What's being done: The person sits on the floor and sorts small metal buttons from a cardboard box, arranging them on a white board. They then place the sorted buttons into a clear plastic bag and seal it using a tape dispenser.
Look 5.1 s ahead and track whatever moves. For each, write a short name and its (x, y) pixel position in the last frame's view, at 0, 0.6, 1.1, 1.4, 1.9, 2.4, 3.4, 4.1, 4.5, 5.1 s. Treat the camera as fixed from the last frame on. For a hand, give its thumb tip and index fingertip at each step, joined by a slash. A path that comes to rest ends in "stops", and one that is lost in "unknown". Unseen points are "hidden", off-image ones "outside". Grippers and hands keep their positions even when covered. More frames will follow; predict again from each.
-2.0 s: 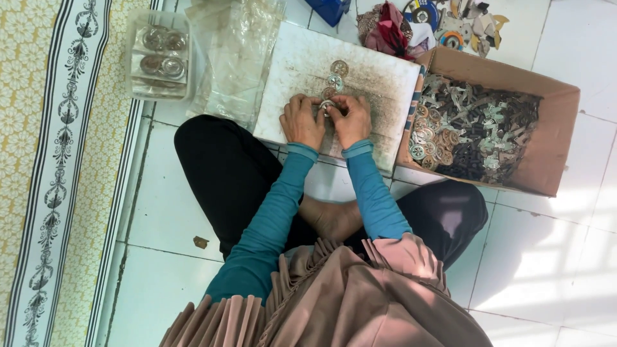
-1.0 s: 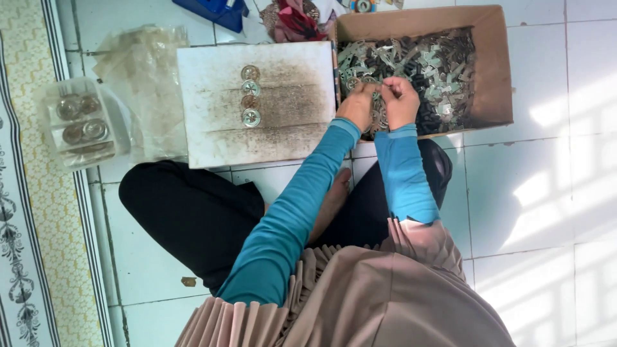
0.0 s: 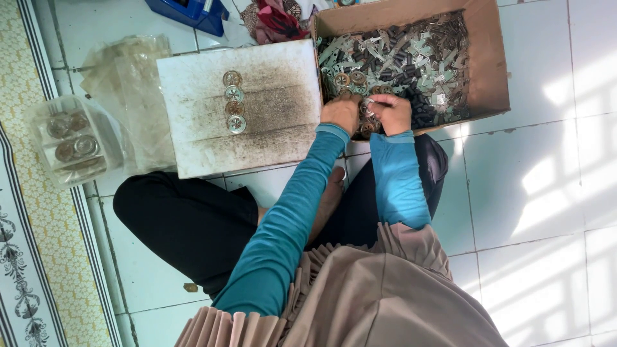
round silver metal button: (367, 104) (365, 99) (363, 99) (314, 115) (241, 139) stops
round silver metal button: hidden hidden hidden hidden hidden hidden hidden (341, 89) (273, 85) (254, 82)
left hand: (356, 113)/(356, 102) (356, 106)/(360, 90) (362, 106)/(358, 96) (305, 118)/(304, 114) (227, 143)/(221, 139) (226, 142)/(223, 140) (361, 117)/(363, 118) (340, 88)/(337, 81) (265, 95)/(262, 82) (246, 95)/(243, 79)
right hand: (368, 105)/(370, 97) (369, 99)/(372, 92) (367, 98)/(371, 90) (314, 113)/(316, 104) (236, 136)/(237, 129) (239, 135)/(244, 126) (371, 116)/(372, 106) (347, 93)/(348, 85) (281, 82)/(281, 72) (260, 77)/(263, 73)

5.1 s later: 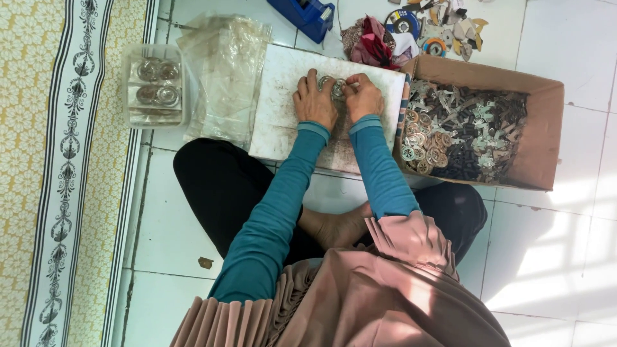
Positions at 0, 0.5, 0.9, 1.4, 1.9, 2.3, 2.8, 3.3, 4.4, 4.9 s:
round silver metal button: hidden hidden hidden hidden hidden (436, 135) (355, 105) (336, 102) (332, 97) (332, 97)
left hand: (327, 98)/(332, 83) (367, 105)/(370, 87) (427, 159)/(434, 150) (410, 160)/(413, 151) (414, 156)/(426, 139) (429, 137)/(441, 125) (345, 108)/(347, 99) (332, 108)/(330, 99) (396, 149)/(395, 147) (408, 145)/(412, 138)
right hand: (344, 86)/(348, 84) (389, 88)/(391, 82) (438, 148)/(445, 141) (419, 158)/(426, 149) (421, 151)/(427, 146) (435, 139)/(442, 135) (358, 103)/(363, 97) (340, 100)/(347, 95) (412, 154)/(418, 141) (424, 143)/(428, 136)

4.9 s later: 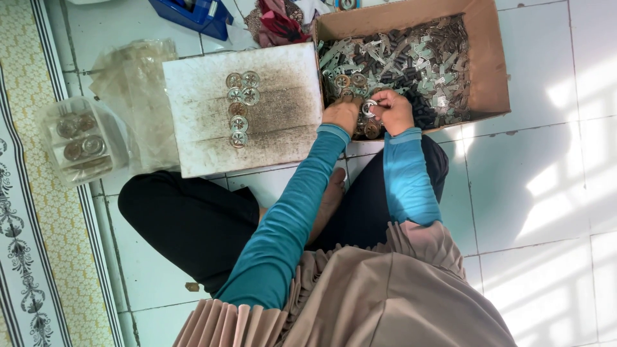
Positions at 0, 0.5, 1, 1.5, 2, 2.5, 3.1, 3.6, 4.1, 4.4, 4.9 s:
round silver metal button: (369, 108) (367, 98) (274, 105) (252, 107) stops
left hand: (355, 114)/(357, 106) (365, 100)/(360, 97) (265, 115)/(258, 116) (244, 115)/(237, 108) (263, 105)/(257, 99) (358, 124)/(359, 125) (356, 121)/(358, 114) (357, 118)/(359, 108) (364, 103)/(369, 96) stops
right hand: (370, 107)/(371, 99) (368, 100)/(374, 90) (274, 104)/(275, 96) (253, 106)/(257, 99) (278, 92)/(279, 86) (365, 114)/(370, 103) (371, 130)/(369, 118) (369, 129)/(372, 122) (374, 109)/(378, 105) (372, 109)/(377, 105) (376, 100)/(377, 97)

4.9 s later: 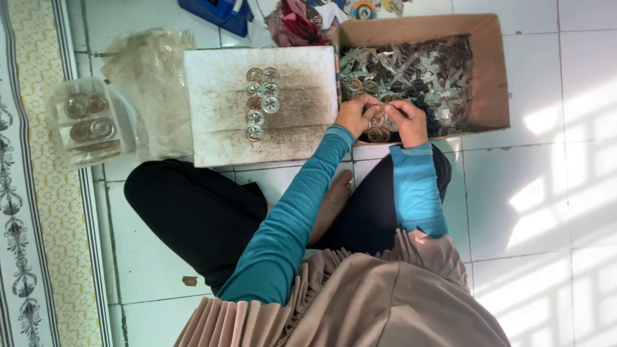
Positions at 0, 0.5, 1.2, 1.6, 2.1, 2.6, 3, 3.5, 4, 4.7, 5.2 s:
round bronze metal button: (380, 106) (280, 122) (271, 121) stops
round silver metal button: hidden hidden hidden hidden hidden hidden hidden hidden (380, 110) (350, 111) (271, 133)
left hand: (377, 106)/(377, 104) (271, 123)/(270, 116) (269, 115)/(265, 109) (374, 126)/(381, 111) (365, 135)/(366, 127) (364, 135)/(363, 132) (364, 132)/(363, 128) (369, 126)/(374, 105) (365, 109)/(375, 90) (344, 120)/(341, 103) (258, 143)/(249, 135)
right hand: (386, 106)/(388, 103) (282, 121)/(284, 111) (283, 111)/(285, 106) (387, 113)/(392, 108) (381, 134)/(376, 126) (381, 132)/(379, 124) (394, 107)/(399, 102) (381, 110)/(384, 105) (377, 111)/(379, 108) (350, 111)/(354, 102) (266, 132)/(264, 124)

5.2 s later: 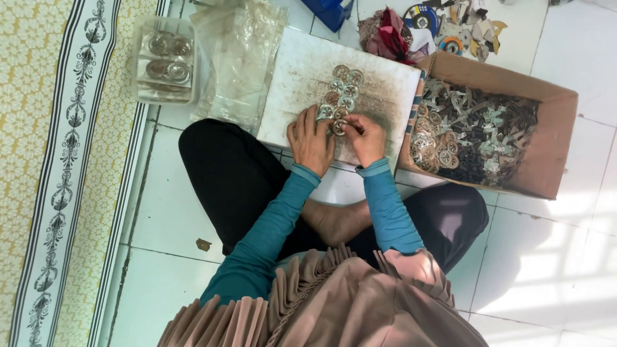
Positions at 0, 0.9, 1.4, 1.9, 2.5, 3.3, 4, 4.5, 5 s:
small clear plastic bag: hidden hidden hidden hidden (231, 109) (307, 168) (321, 166) (319, 150) (302, 132)
left hand: (332, 133)/(330, 122) (258, 114)/(260, 104) (228, 92)/(220, 80) (224, 93)/(217, 79) (221, 93)/(216, 85) (308, 163)/(305, 141) (298, 167)/(315, 149) (311, 159)/(326, 162) (305, 145)/(311, 142)
right hand: (342, 125)/(343, 117) (293, 104)/(288, 99) (243, 108)/(240, 100) (243, 110)/(240, 95) (245, 125)/(240, 113) (301, 174)/(311, 173) (331, 153)/(330, 148) (334, 143)/(334, 137) (334, 131)/(342, 107)

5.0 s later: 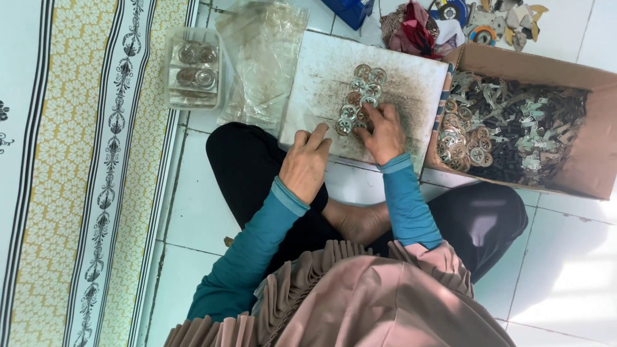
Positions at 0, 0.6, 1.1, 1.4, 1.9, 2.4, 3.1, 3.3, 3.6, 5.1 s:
round silver metal button: (359, 127) (364, 124) (373, 117) (331, 115) hidden hidden hidden hidden hidden hidden
round bronze metal button: (354, 98) (354, 98) (354, 98) (354, 98) (354, 98) (354, 98) (354, 98) (353, 103) (353, 113) hidden
small clear plastic bag: (323, 133) (325, 121) (327, 116) (326, 111) (323, 96) (329, 101) (325, 102) (339, 115) (328, 108) (346, 75)
left hand: (326, 146)/(332, 143) (324, 136)/(335, 113) (325, 122)/(339, 102) (324, 108)/(335, 90) (308, 94)/(321, 90) (303, 92)/(326, 63) (308, 97)/(321, 78) (311, 109)/(334, 78) (309, 101)/(320, 82) (316, 79)/(333, 41)
right hand: (356, 131)/(364, 106) (356, 130)/(372, 119) (373, 117)/(387, 109) (334, 118)/(340, 101) (326, 108)/(323, 109) (389, 96)/(388, 88) (343, 132)/(345, 119) (349, 115)/(352, 107) (349, 117)/(350, 104) (371, 98)/(379, 88)

